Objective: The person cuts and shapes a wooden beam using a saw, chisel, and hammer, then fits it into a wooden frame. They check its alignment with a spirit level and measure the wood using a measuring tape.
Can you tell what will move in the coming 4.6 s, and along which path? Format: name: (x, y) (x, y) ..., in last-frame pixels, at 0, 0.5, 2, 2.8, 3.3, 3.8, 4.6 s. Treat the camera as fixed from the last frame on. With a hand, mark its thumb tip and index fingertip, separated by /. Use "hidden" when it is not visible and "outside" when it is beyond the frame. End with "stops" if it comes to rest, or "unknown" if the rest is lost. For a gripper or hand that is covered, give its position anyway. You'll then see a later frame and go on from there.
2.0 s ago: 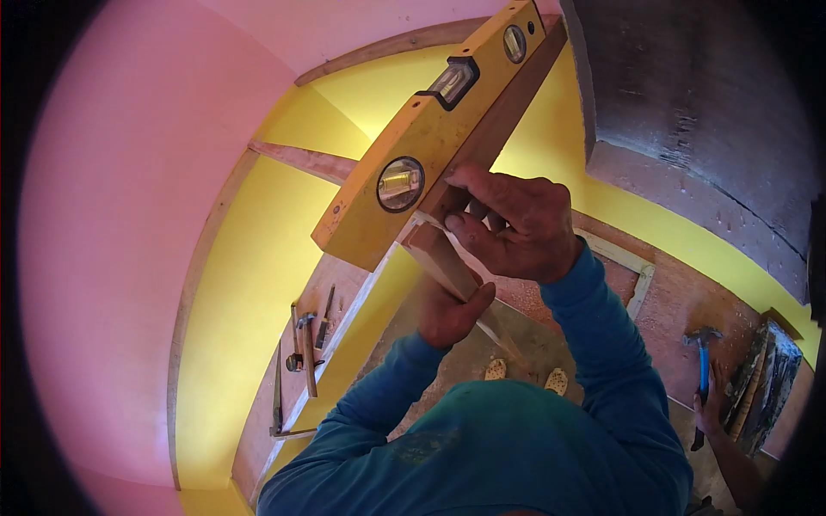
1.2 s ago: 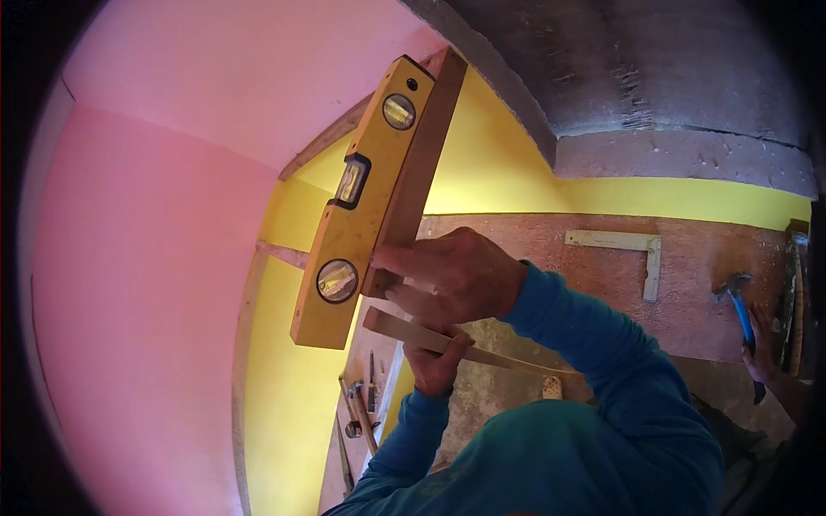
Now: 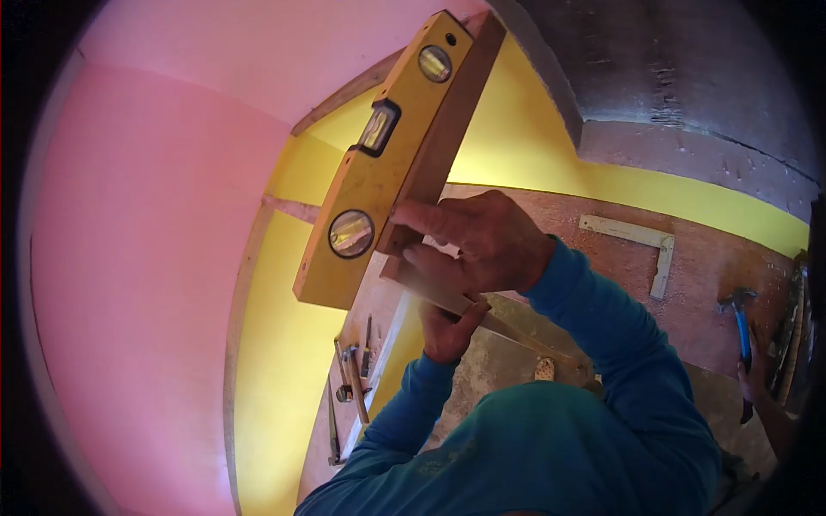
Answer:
long wooden beam: (458, 303) (463, 298) (612, 272) (611, 298) stops
measuring tape: (345, 393) (345, 393) (345, 393) (345, 393) (350, 390) (352, 408) (400, 413)
left hand: (479, 305)/(474, 299) (483, 306)/(477, 299) (606, 297)/(598, 274) (420, 388)/(417, 386) (358, 393)/(347, 384) (357, 420)/(354, 392) (417, 424)/(414, 397)
right hand: (417, 257)/(393, 210) (417, 252)/(392, 209) (600, 341)/(613, 326) (709, 292)/(722, 273) (551, 398)/(559, 393) (361, 394)/(371, 385) (413, 361)/(415, 362)

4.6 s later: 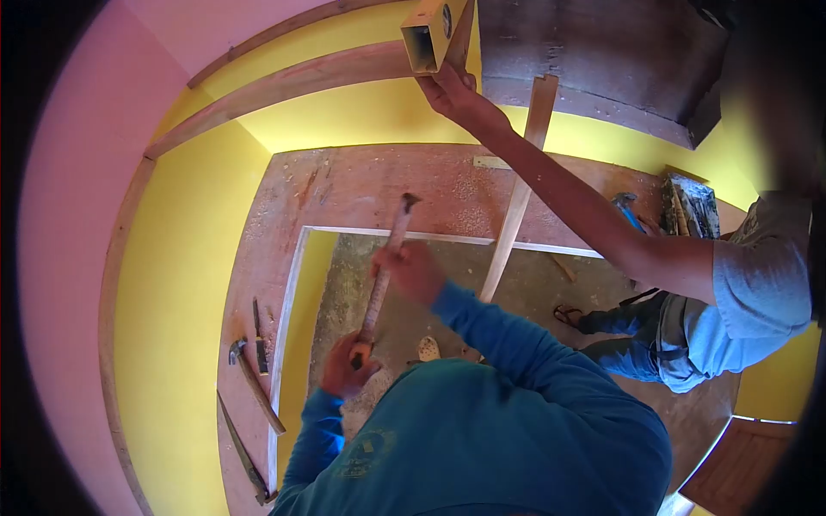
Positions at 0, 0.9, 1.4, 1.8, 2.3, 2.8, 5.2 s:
measuring tape: (360, 353) (404, 142) (402, 117) (416, 94) (433, 100) (439, 102) hidden
right hand: (378, 258)/(375, 267) (462, 222)/(458, 240) (448, 215)/(452, 202) (453, 203)/(454, 201) (453, 194)/(456, 193) (452, 193)/(458, 183) unknown

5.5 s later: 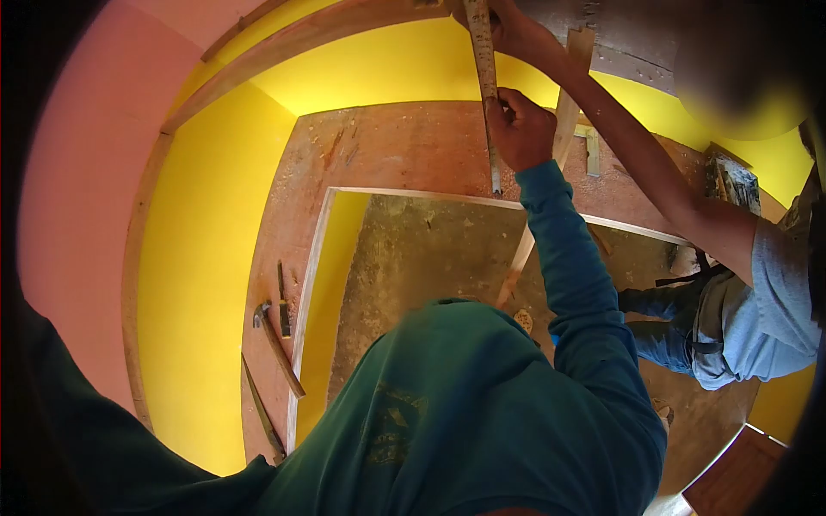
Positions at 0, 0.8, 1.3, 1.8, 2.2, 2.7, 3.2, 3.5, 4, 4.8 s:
measuring tape: (484, 58) (483, 47) (482, 39) (515, 33) (297, 77) (206, 213) (232, 225) (308, 255) (400, 306) (433, 306)
left hand: (245, 38)/(294, 8) (291, 189)/(317, 168) (288, 194)/(314, 171) (261, 181)/(291, 156) (85, 105)/(107, 59) (206, 229)/(205, 214) (237, 242)/(249, 212) (315, 278)/(322, 252) (411, 318)/(409, 301) (446, 313)/(443, 295)
right hand: (488, 99)/(493, 93) (491, 100)/(495, 90) (490, 98)/(494, 90) (516, 123)/(520, 118) (509, 188)/(510, 191) (490, 206)/(497, 206) (475, 205)/(485, 207) (455, 223)/(469, 222) (506, 190)/(511, 184) (541, 110)/(538, 85)

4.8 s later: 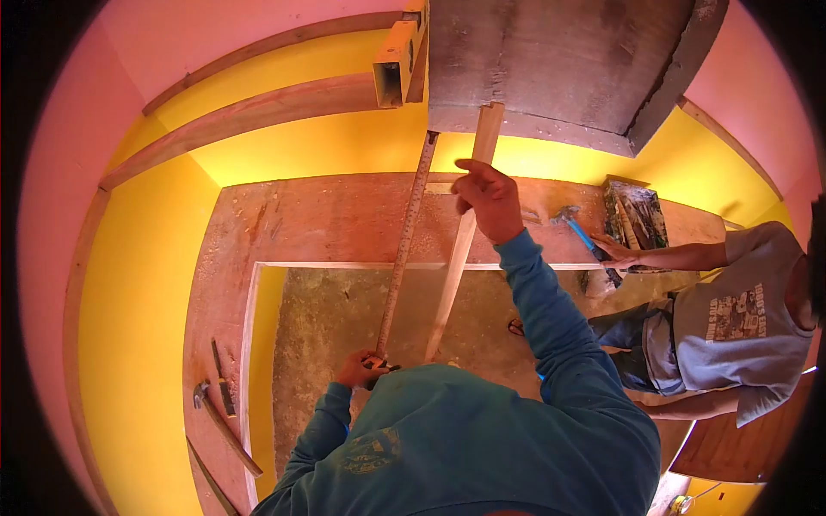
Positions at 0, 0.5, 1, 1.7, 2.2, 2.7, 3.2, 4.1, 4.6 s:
long wooden beam: (463, 240) (463, 240) (463, 240) (463, 240) (469, 198) (466, 246) (429, 292) (434, 321) (419, 262)
measuring tape: (373, 368) (364, 376) (359, 373) (421, 325) (450, 325) (429, 329) (383, 402) (364, 411) (324, 379)
left hand: (386, 372)/(380, 357) (378, 379)/(371, 366) (375, 378)/(367, 365) (435, 330)/(424, 317) (464, 332)/(454, 317) (445, 340)/(435, 321) (394, 418)/(389, 393) (373, 420)/(372, 402) (338, 392)/(333, 375)
right hand: (460, 184)/(457, 163) (411, 159)/(416, 106) (408, 157)/(415, 102) (506, 115)/(494, 113) (499, 144)/(489, 139) (466, 241)/(462, 243) (523, 199)/(509, 202) (545, 190)/(530, 195) (474, 229)/(467, 241)

